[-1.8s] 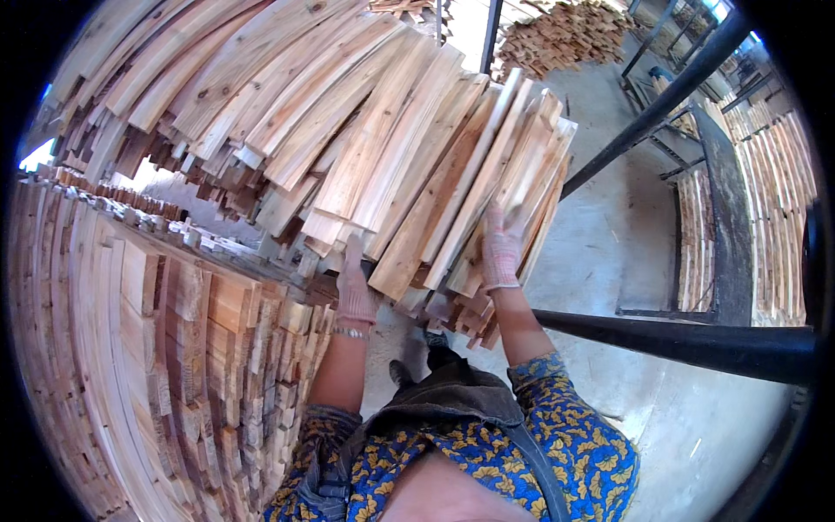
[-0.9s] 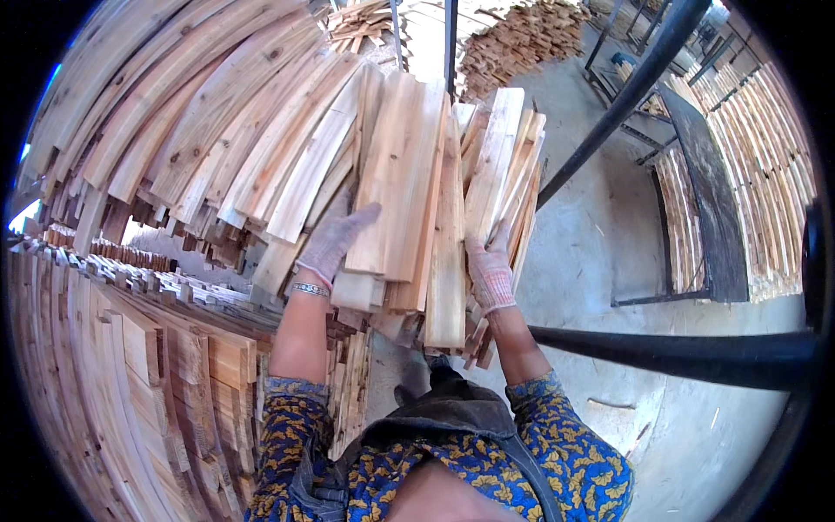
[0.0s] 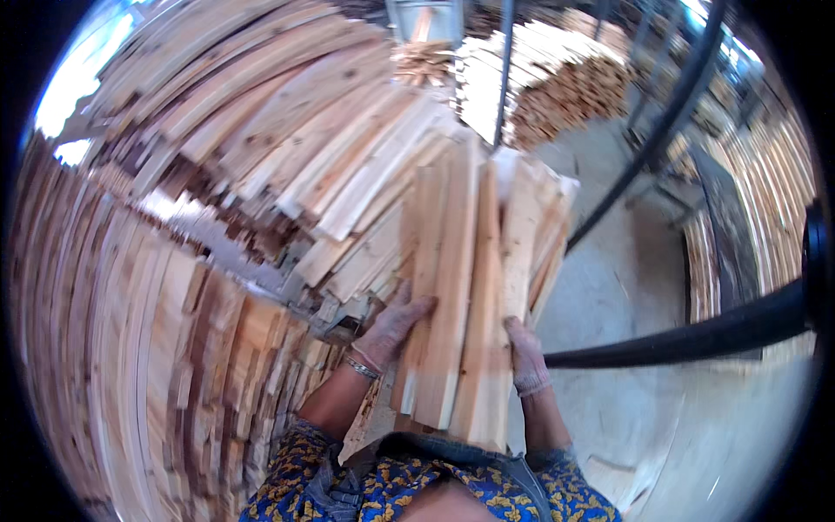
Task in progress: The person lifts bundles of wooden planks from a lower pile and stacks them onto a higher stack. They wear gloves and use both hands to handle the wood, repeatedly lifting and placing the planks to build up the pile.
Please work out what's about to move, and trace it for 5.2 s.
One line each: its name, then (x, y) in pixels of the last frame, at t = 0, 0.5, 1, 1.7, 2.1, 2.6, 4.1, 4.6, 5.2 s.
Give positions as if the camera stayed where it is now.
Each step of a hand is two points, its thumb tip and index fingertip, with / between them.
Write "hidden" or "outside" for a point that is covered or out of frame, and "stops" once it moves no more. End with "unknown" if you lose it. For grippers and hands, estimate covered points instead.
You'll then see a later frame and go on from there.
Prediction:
bundle of wooden planks: (457, 294) (313, 270) (109, 436) (133, 472) (136, 470) (144, 498) outside outside outside
left hand: (429, 298)/(427, 279) (221, 330)/(207, 262) unknown
right hand: (504, 321)/(509, 310) (413, 262)/(374, 227) (63, 394)/(80, 359) (96, 372)/(97, 318) (99, 358)/(97, 316) unknown

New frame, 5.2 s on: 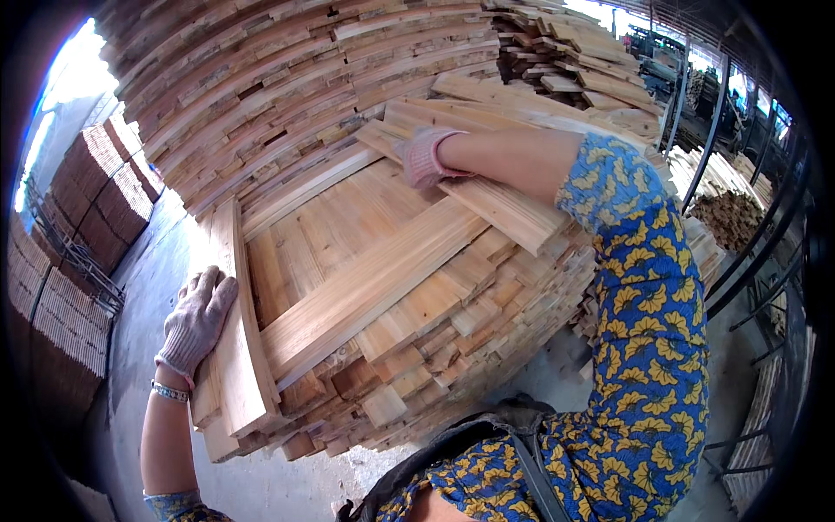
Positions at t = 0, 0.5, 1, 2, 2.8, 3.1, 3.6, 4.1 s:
left hand: (224, 306)/(229, 286) (229, 304)/(232, 285) (222, 308)/(222, 292) (223, 311)/(221, 296) (215, 302)/(211, 286) (208, 310)/(201, 290) (225, 299)/(224, 284) (221, 310)/(222, 291)
right hand: (419, 179)/(400, 152) (417, 154)/(394, 127) (258, 218)/(263, 194) (464, 138)/(447, 109) (482, 144)/(471, 122) (485, 109)/(476, 93) (503, 134)/(489, 114) (316, 220)/(317, 208)

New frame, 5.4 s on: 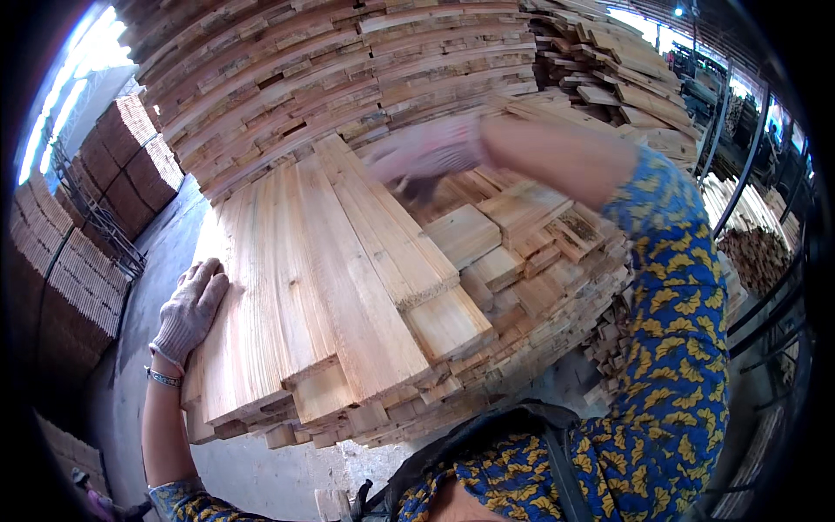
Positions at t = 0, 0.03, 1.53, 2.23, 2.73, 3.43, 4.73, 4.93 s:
bundle of wooden planks: hidden hidden hidden (706, 302) (706, 302) (707, 298) (698, 316) (680, 339)
left hand: (218, 298)/(219, 279) (220, 297)/(221, 279) (217, 278)/(227, 254) (220, 256)/(216, 228) (624, 339)/(621, 333) (656, 294)/(651, 283) (682, 307)/(678, 304) (655, 323)/(658, 326)
right hand: (373, 172)/(380, 168) (408, 157)/(412, 146) (337, 400)/(320, 329) (360, 376)/(334, 292) (671, 307)/(672, 310) (709, 306)/(714, 329) (708, 327)/(708, 345) (686, 356)/(686, 369)

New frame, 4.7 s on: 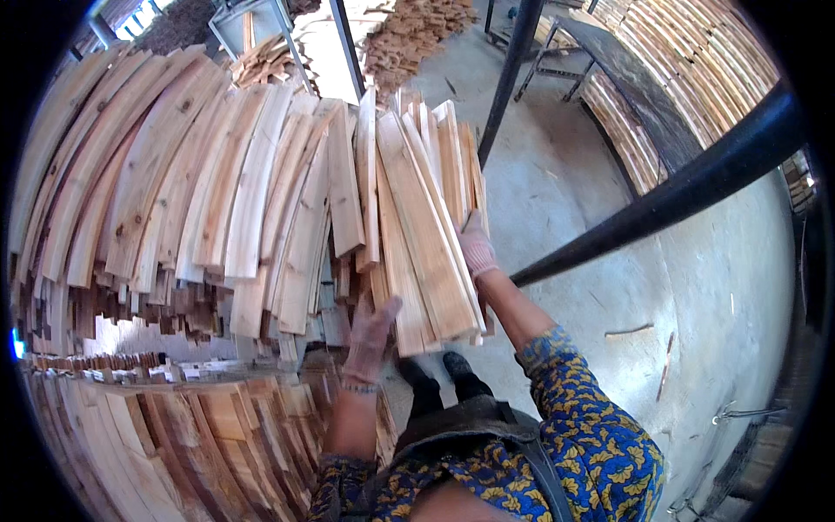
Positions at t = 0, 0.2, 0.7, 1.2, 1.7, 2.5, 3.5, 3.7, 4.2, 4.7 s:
bundle of wooden planks: (424, 235) (436, 306) (455, 311) (389, 297) hidden outside outside outside outside outside
left hand: (394, 302)/(385, 285) (392, 365)/(398, 344) (415, 342)/(426, 320) (378, 468)/(351, 411) unknown
right hand: (451, 217)/(473, 217) (466, 300)/(480, 285) (493, 345)/(499, 324) (566, 326)/(553, 271) unknown

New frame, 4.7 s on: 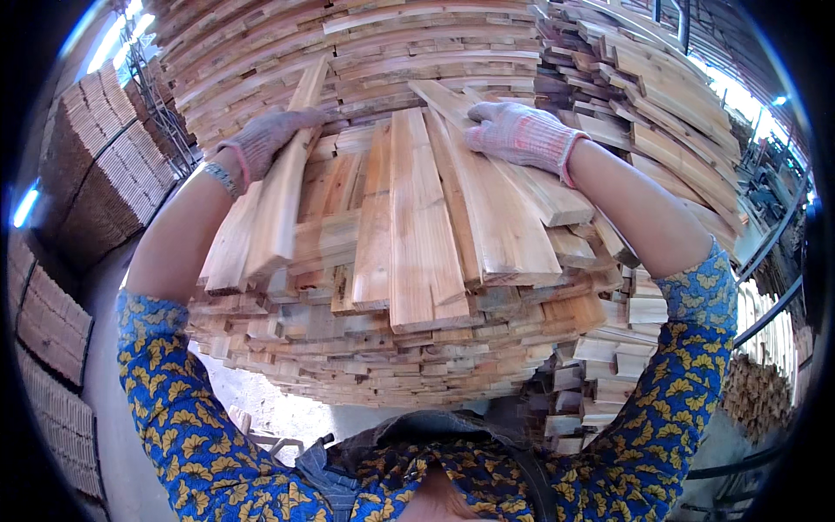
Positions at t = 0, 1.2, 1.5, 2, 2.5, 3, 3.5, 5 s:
bundle of wooden planks: (437, 215) (393, 233) (404, 234) (401, 212) (383, 216) (369, 218) (373, 216) (388, 210)
left hand: (331, 112)/(324, 124) (256, 198)/(254, 184) (258, 191)/(259, 179) (260, 195)/(260, 189) stops
right hand: (471, 142)/(473, 120) (323, 204)/(321, 191) (395, 195)/(394, 153) (385, 142)/(392, 140) (454, 185)/(455, 141) (475, 143)/(479, 126) (395, 164)/(404, 161) (517, 121)/(519, 133)

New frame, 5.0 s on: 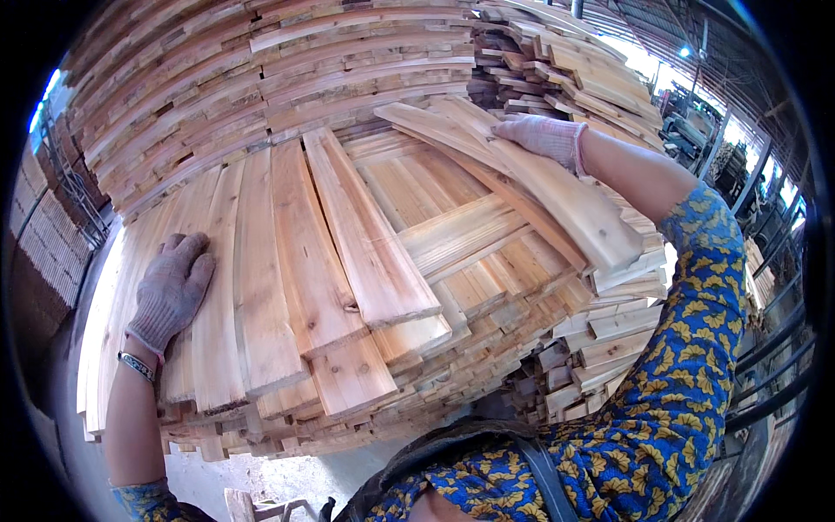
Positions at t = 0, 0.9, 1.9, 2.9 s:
bundle of wooden planks: (352, 241) (351, 247) (484, 208) hidden
left hand: (204, 258)/(200, 241) (203, 259)/(200, 243) (413, 339)/(389, 276) (558, 374)/(557, 376)
right hand: (487, 129)/(482, 139) (451, 162)/(444, 139) (457, 323)/(459, 273) (633, 378)/(632, 384)

